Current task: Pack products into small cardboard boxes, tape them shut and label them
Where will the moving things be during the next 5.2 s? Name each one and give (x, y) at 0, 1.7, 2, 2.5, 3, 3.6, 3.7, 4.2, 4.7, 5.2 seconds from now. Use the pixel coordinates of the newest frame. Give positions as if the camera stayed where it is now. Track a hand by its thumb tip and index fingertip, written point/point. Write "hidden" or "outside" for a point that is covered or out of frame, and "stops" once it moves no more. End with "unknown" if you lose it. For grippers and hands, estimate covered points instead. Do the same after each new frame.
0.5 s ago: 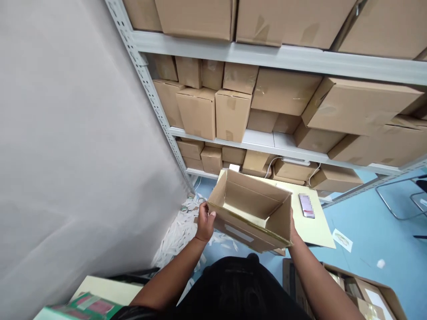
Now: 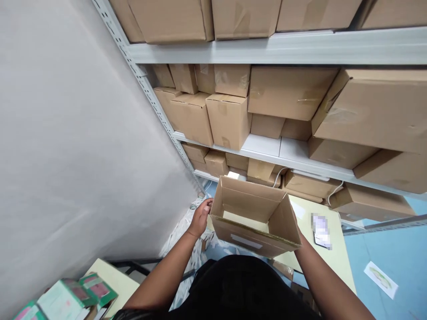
small brown cardboard shipping box: (254, 218) (247, 226) (244, 220) (247, 219) (256, 219) stops
blue and orange tape dispenser: (280, 215) (280, 215) (280, 215) (280, 215) (291, 220) (269, 204) (265, 200) (253, 201) (256, 203) (267, 208)
left hand: (209, 206)/(215, 199) (215, 209)/(217, 206) (216, 203)/(221, 200) (226, 203)/(230, 196) (230, 203)/(234, 195) (238, 206)/(241, 207) (235, 202)/(239, 205) (225, 190)/(227, 198) (226, 192)/(224, 200) (216, 199)/(216, 205)

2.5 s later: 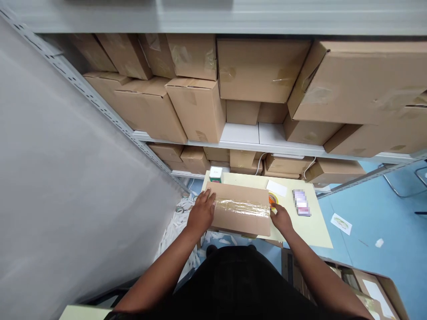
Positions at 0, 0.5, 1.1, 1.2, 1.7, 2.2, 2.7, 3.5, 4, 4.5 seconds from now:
blue and orange tape dispenser: (273, 204) (277, 200) (257, 192) (252, 190) (241, 194) (244, 195) (256, 197) (265, 193) (319, 213) (290, 218)
left hand: (215, 204)/(218, 195) (219, 203)/(222, 193) (228, 204)/(232, 204) (224, 201)/(229, 203) (212, 192)/(215, 200) (213, 194)/(213, 202) (203, 201)/(204, 208) (222, 189)/(220, 177) stops

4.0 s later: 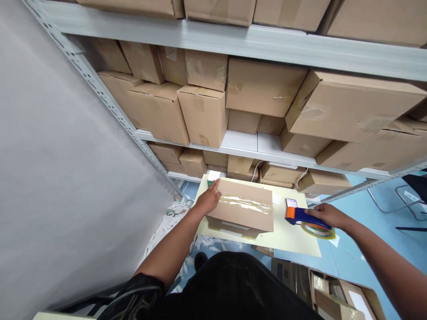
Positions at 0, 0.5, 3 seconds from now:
small brown cardboard shipping box: (242, 209) (242, 209) (251, 213)
blue and orange tape dispenser: (310, 220) (282, 226) hidden
left hand: (220, 191)/(219, 179) (219, 191)/(218, 179) (214, 211)/(219, 210)
right hand: (302, 210)/(313, 219) (285, 221)/(286, 231) (281, 228)/(278, 227)

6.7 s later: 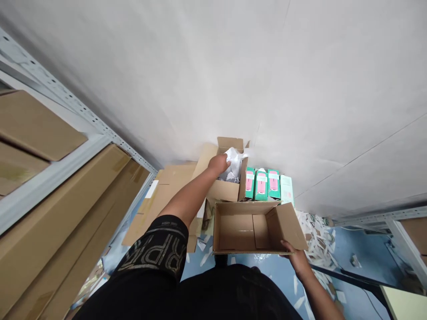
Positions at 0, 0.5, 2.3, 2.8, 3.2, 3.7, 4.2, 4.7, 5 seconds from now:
small brown cardboard shipping box: (255, 228) (254, 227) (345, 305) outside outside outside outside stops
crumpled white packing paper: (233, 163) (234, 155) (329, 305) outside outside outside hidden hidden hidden
left hand: (229, 162)/(226, 160) (226, 176)/(225, 169) (293, 257)/(297, 234) outside/(371, 314) outside outside outside outside outside
right hand: (282, 241)/(282, 239) (281, 242)/(281, 238) outside outside outside outside outside unknown

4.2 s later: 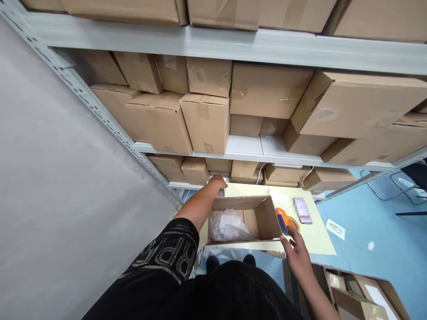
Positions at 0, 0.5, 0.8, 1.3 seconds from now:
green and pink product carton: (220, 188) (229, 177) (246, 209) (243, 218)
left hand: (231, 187)/(224, 181) (216, 184)/(213, 171) (231, 224)/(229, 201) (229, 224)/(233, 214)
right hand: (283, 236)/(286, 225) (273, 205)/(274, 194) (265, 210)/(263, 199) (253, 221)/(252, 216)

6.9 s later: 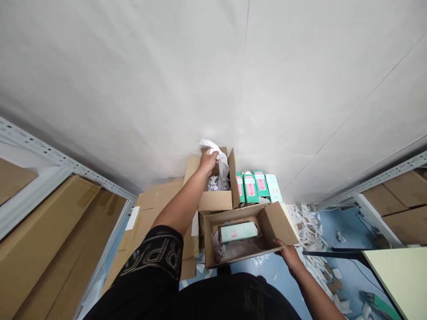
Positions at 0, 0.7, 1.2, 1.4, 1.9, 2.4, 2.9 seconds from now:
small brown cardboard shipping box: (246, 236) (245, 230) (245, 233) (247, 231) (245, 237) (245, 238) (386, 267)
green and pink product carton: (239, 232) (249, 232) (251, 234) (249, 234) (242, 239) (247, 236) (372, 265)
white packing paper strip: (218, 157) (238, 221) (241, 231) (243, 230) (238, 231) (241, 230) (370, 248)
left hand: (220, 151)/(219, 152) (245, 246)/(242, 242) (255, 256)/(249, 254) (247, 242)/(243, 231) (212, 248)/(206, 229) (212, 274)/(212, 243) (337, 259)/(327, 235)
right hand: (274, 239)/(273, 237) (275, 238)/(272, 234) (275, 239)/(273, 236) (275, 239)/(273, 235) (279, 242)/(276, 239) (284, 240)/(282, 246) outside/(413, 303)

